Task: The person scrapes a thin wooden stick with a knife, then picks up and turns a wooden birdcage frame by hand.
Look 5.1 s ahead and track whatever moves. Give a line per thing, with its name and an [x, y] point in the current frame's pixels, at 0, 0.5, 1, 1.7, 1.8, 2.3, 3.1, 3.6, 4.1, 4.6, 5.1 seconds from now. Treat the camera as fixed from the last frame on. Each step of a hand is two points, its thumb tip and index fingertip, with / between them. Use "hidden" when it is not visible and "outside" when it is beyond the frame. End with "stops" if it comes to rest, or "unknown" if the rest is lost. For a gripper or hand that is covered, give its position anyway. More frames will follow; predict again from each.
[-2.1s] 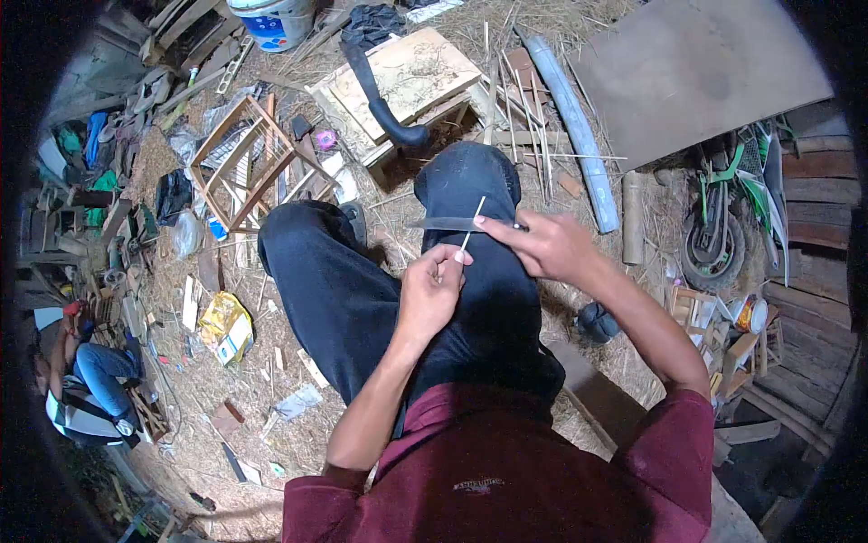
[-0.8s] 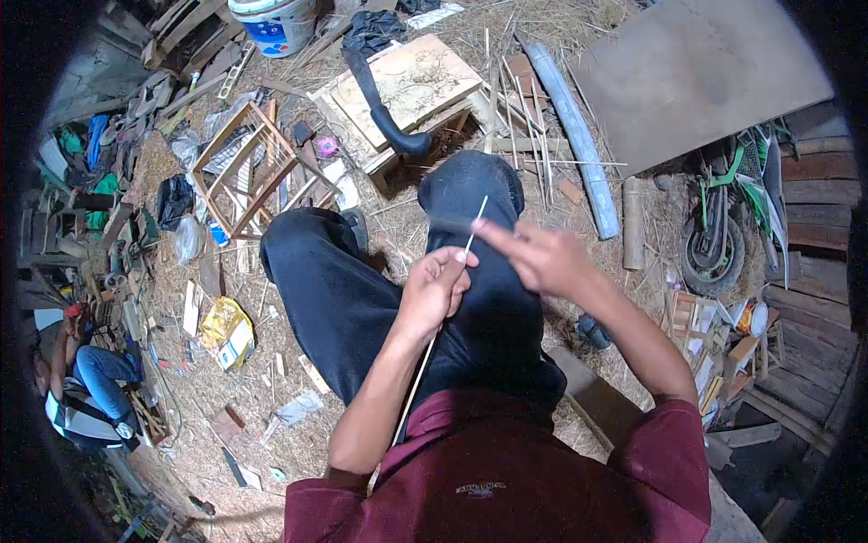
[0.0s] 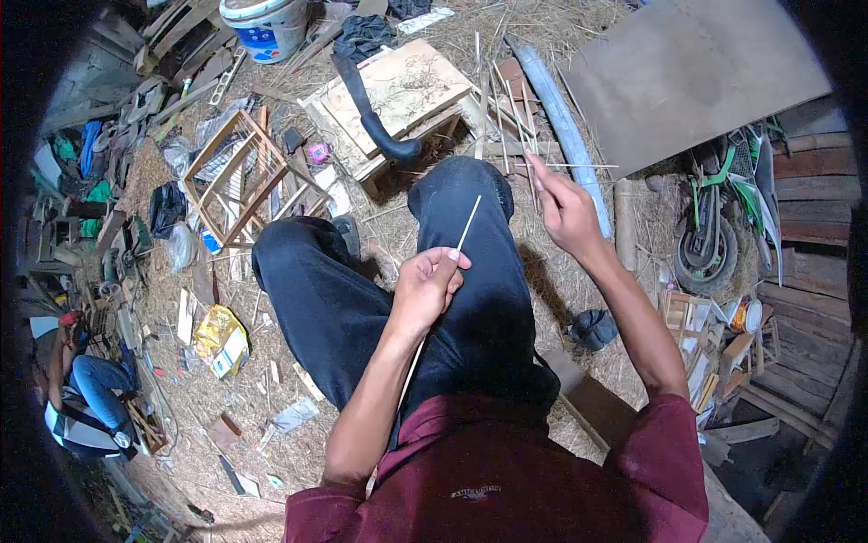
thin wooden stick: [422, 345] [417, 342] [413, 333] [423, 325] stops
knife with dark handle: [530, 170] [501, 140] [459, 134] [466, 202] [450, 238] [465, 206] [458, 223] [466, 205] [528, 156] [464, 210] [451, 227]
left hand: [456, 248]/[466, 265] [450, 248]/[461, 261] [431, 258]/[440, 228] [454, 235]/[461, 243] [455, 235]/[463, 246] [454, 240]/[460, 243] stops
right hand: [539, 188]/[531, 155] [490, 180]/[487, 180] [460, 177]/[452, 176] [507, 225]/[478, 201] [502, 244]/[466, 224] [509, 239]/[470, 219] [498, 243]/[470, 217] [509, 241]/[469, 219] [538, 183]/[520, 153] [505, 241]/[469, 219] [513, 225]/[479, 202]

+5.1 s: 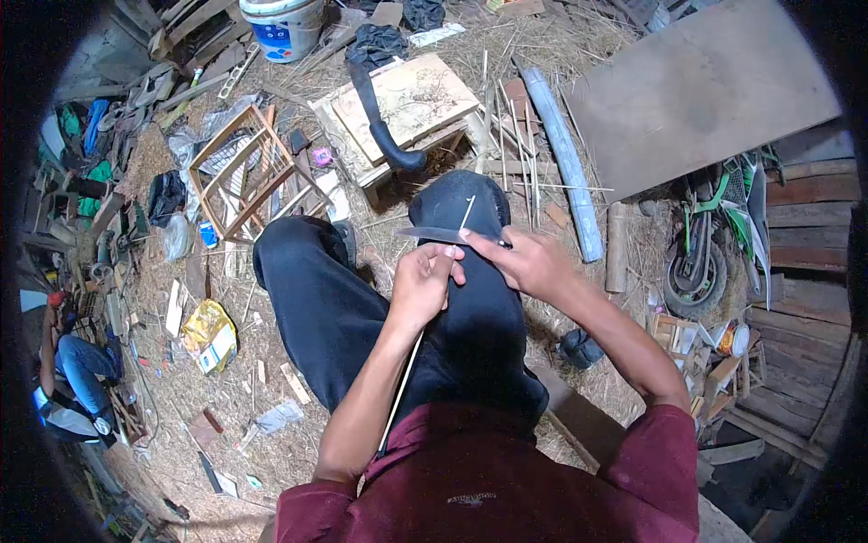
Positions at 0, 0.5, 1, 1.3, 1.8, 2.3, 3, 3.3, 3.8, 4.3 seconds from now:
thin wooden stick: [420, 335] [422, 333] [418, 337] [417, 338] [419, 340] [422, 341] [420, 351] [423, 344] [461, 236] [412, 356]
knife with dark handle: [454, 236] [460, 236] [473, 203] [472, 207] [460, 238] [461, 235] [527, 173] [474, 233] stops
left hand: [451, 248]/[462, 258] [450, 247]/[463, 258] [450, 248]/[460, 258] [449, 247]/[459, 256] [451, 246]/[461, 254] [452, 250]/[462, 257] [457, 254]/[461, 263] [468, 238]/[471, 252] [456, 241]/[455, 256] [464, 232]/[457, 245]
right hand: [513, 238]/[483, 214] [505, 259]/[473, 240] [517, 234]/[485, 202] [510, 236]/[484, 210] [500, 259]/[469, 235] [505, 257]/[470, 238] [533, 199]/[522, 202] [501, 232]/[507, 239] [495, 221]/[505, 231] [500, 225]/[509, 238]

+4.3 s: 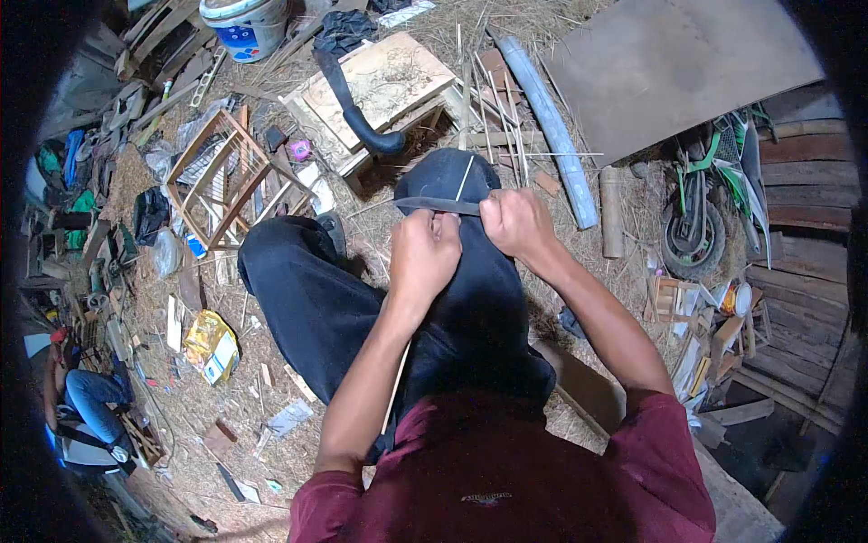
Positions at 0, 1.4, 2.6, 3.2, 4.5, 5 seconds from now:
thin wooden stick: [408, 348] [450, 237] [423, 325] [450, 225] [442, 262] [419, 314]
knife with dark handle: [460, 208] [463, 203] [520, 159] [450, 199] [466, 187] [540, 155]
left hand: [448, 213]/[443, 227] [448, 246]/[451, 263] [446, 237]/[455, 253] [448, 232]/[443, 245] [437, 271]/[430, 286] [440, 228]/[450, 243]
right hand: [486, 201]/[498, 214] [491, 193]/[500, 207] [524, 171]/[519, 204] [475, 190]/[486, 201] [492, 183]/[499, 197] [552, 150]/[524, 187]

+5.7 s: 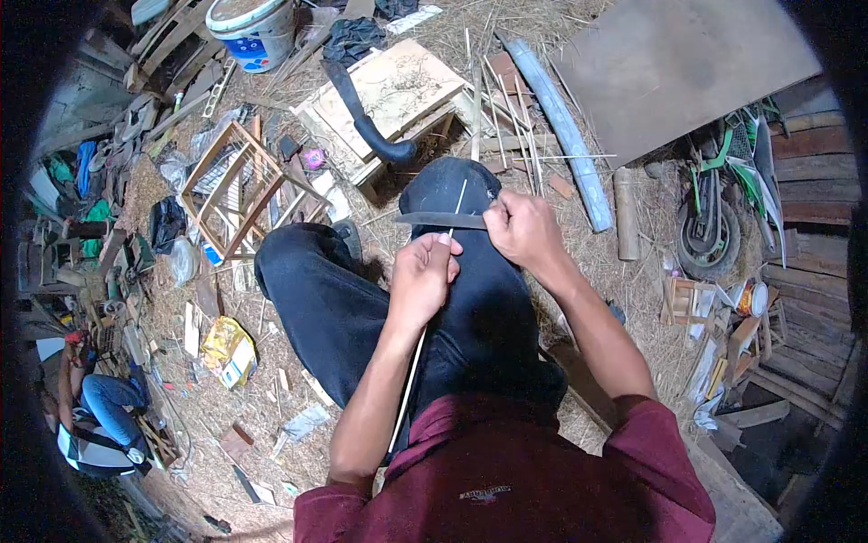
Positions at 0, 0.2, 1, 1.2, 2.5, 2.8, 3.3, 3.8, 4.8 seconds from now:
thin wooden stick: [423, 334] [454, 232] [441, 231] [443, 229] [462, 246] [467, 238] [462, 254] [434, 335] [438, 320]
knife with dark handle: [464, 221] [459, 217] [493, 178] [474, 204] [471, 204] [472, 215] [469, 199] [474, 216] [482, 217]
left hand: [445, 235]/[457, 253] [451, 232]/[458, 251] [437, 239]/[445, 255] [437, 239]/[445, 256] [460, 256]/[461, 265] [461, 246]/[466, 259] [462, 267]/[464, 283] [464, 229]/[471, 253] [461, 228]/[470, 249]
right hand: [493, 206]/[503, 213] [487, 202]/[500, 212] [511, 207]/[520, 204] [512, 227]/[522, 218] [519, 218]/[520, 220] [513, 222]/[513, 221] [513, 219]/[515, 221] [523, 229]/[518, 217] [527, 227]/[524, 224]

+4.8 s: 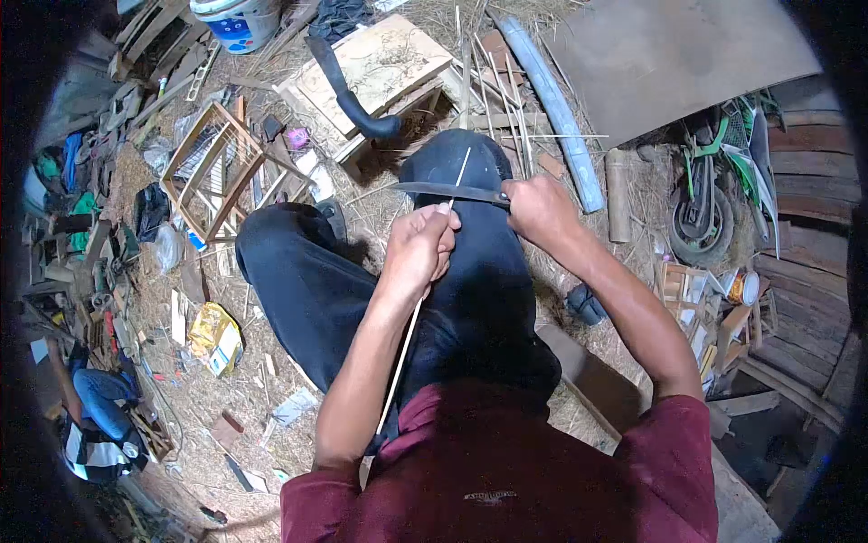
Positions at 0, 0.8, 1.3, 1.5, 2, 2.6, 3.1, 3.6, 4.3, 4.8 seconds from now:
thin wooden stick: [420, 301] [433, 304] [426, 314] [414, 334] [415, 339] [437, 258] [464, 237] [424, 336] [432, 310] [412, 337]
knife with dark handle: [468, 193] [475, 184] [467, 197] [480, 170] [473, 191] [485, 170] [482, 172] [478, 183] [476, 191] [482, 181]
left hand: [444, 204]/[454, 226] [459, 206]/[469, 230] [439, 231]/[449, 253] [423, 266]/[435, 289] [455, 219]/[461, 240] [433, 267]/[437, 282] [459, 249]/[459, 255] [459, 236]/[466, 259] [453, 225]/[456, 247] [429, 255]/[433, 280]

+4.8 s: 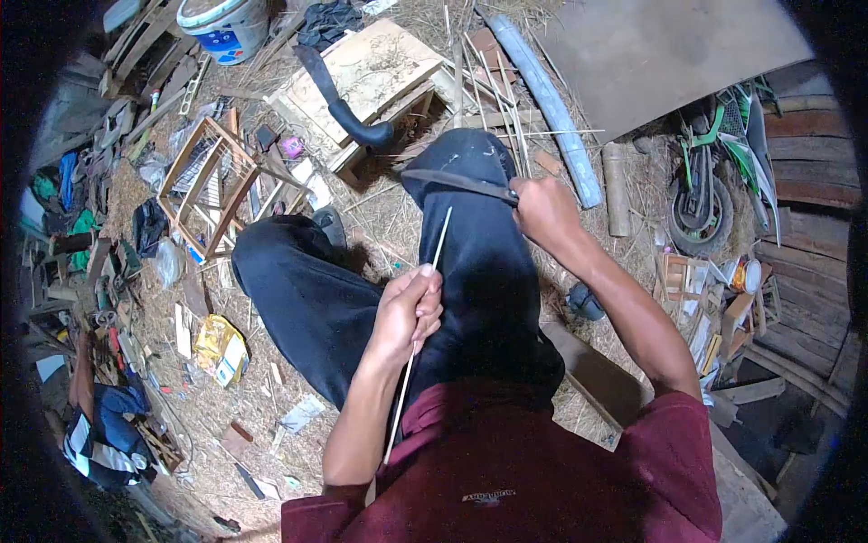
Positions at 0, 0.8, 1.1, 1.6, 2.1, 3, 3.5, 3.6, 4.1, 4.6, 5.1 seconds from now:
thin wooden stick: [414, 348] [425, 331] [418, 364] [422, 373] [421, 372] [425, 340] [421, 373] [427, 356] [426, 373] [426, 359] [409, 348]
knife with dark handle: [477, 186] [465, 206] [476, 192] [482, 191] [478, 189] [465, 205] [478, 195] [477, 208] [483, 199] [479, 200] [526, 133]
left hand: [427, 265]/[431, 290] [446, 231]/[457, 255] [443, 266]/[451, 291] [446, 275]/[453, 301] [452, 277]/[459, 303] [449, 238]/[463, 261] [444, 282]/[459, 305] [450, 263]/[465, 288] [447, 280]/[463, 305] [446, 269]/[462, 294] [425, 253]/[443, 276]
right hand: [520, 207]/[520, 199] [513, 212]/[512, 211] [520, 210]/[519, 207] [526, 213]/[523, 208] [526, 210]/[524, 209] [511, 217]/[512, 216] [520, 216]/[520, 211] [522, 222]/[521, 217] [524, 216]/[523, 213] [529, 220]/[526, 217] [499, 172]/[517, 179]

